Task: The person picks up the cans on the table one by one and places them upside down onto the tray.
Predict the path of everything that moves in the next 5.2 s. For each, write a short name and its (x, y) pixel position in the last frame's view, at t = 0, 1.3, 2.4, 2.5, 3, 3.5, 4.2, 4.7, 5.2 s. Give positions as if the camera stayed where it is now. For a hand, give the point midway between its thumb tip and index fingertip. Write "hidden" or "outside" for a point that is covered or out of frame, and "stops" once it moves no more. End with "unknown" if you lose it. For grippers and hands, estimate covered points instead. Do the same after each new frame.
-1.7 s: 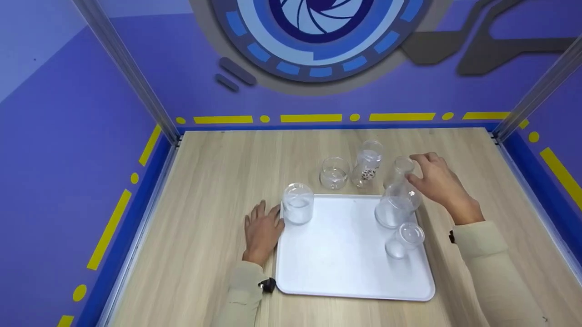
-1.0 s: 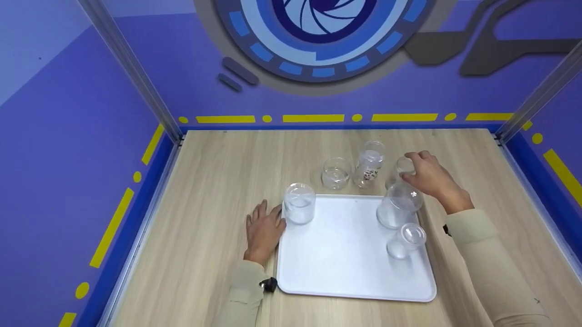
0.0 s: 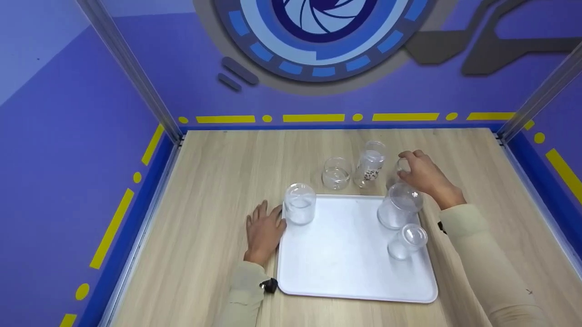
tall slim clear plastic can: (399, 174) (405, 172) (417, 165) (417, 165) (414, 168) (408, 172) (397, 179) (389, 185) (382, 190)
right hand: (402, 167) (414, 163) (428, 159) (429, 159) (433, 164) (429, 171) (421, 178) (415, 182) (407, 187)

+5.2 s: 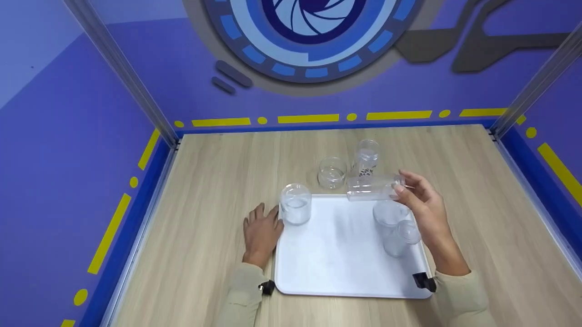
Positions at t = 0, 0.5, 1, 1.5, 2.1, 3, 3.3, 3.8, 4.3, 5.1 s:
tall slim clear plastic can: (376, 188) (370, 193) (367, 195) (367, 197) (362, 200) (356, 203) (355, 204) (352, 205) (343, 205) (320, 208)
left hand: (283, 216) (283, 216) (283, 218) (277, 201) (316, 197) (335, 202) (335, 202) (333, 203) (324, 203) (310, 204)
right hand: (400, 184) (395, 188) (392, 191) (392, 193) (388, 195) (383, 199) (381, 201) (379, 203) (390, 200) (423, 195)

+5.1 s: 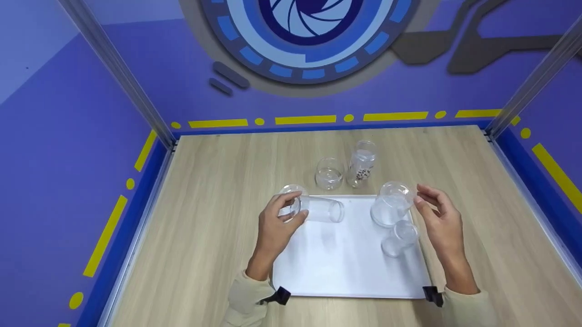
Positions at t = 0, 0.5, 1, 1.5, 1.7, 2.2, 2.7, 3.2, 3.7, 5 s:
tall slim clear plastic can: (317, 209) (308, 212) (302, 215) (300, 221) (300, 221) (298, 223) (298, 224) (296, 225) (296, 226) (294, 230)
left hand: (307, 205) (303, 208) (301, 211) (301, 214) (301, 216) (301, 216) (301, 216) (300, 217) (299, 218) (299, 222)
right hand: (420, 196) (423, 200) (420, 206) (418, 210) (418, 210) (417, 213) (414, 216) (415, 221) stops

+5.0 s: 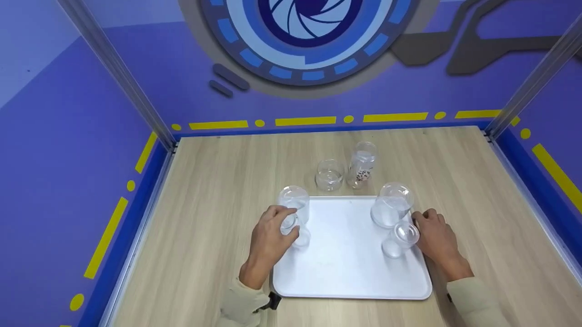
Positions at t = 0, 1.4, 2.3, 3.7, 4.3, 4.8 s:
left hand: (299, 223) (303, 227) (304, 236) (318, 207) (325, 196) (328, 187)

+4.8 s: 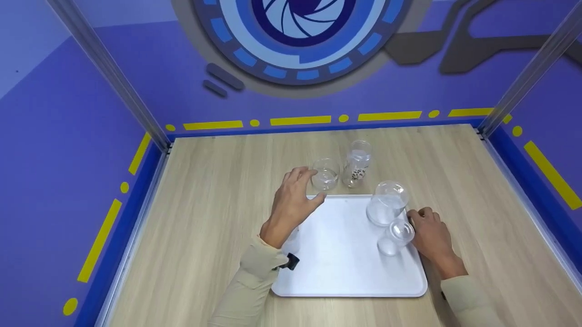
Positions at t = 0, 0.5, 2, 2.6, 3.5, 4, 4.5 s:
left hand: (323, 186) (325, 180) (325, 174) (328, 175) (329, 172) stops

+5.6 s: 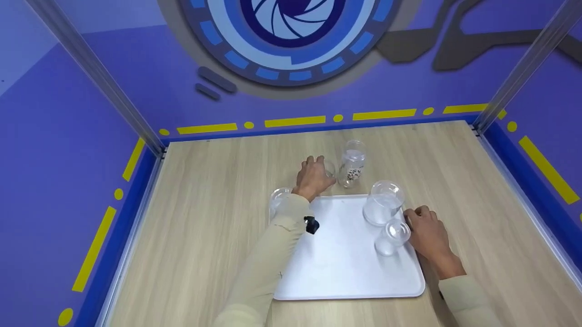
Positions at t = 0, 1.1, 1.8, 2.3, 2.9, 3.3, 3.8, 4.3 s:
short wide clear plastic can: (322, 174) (322, 174) (323, 173) (323, 169) (326, 165) (331, 171) (333, 178) (331, 182)

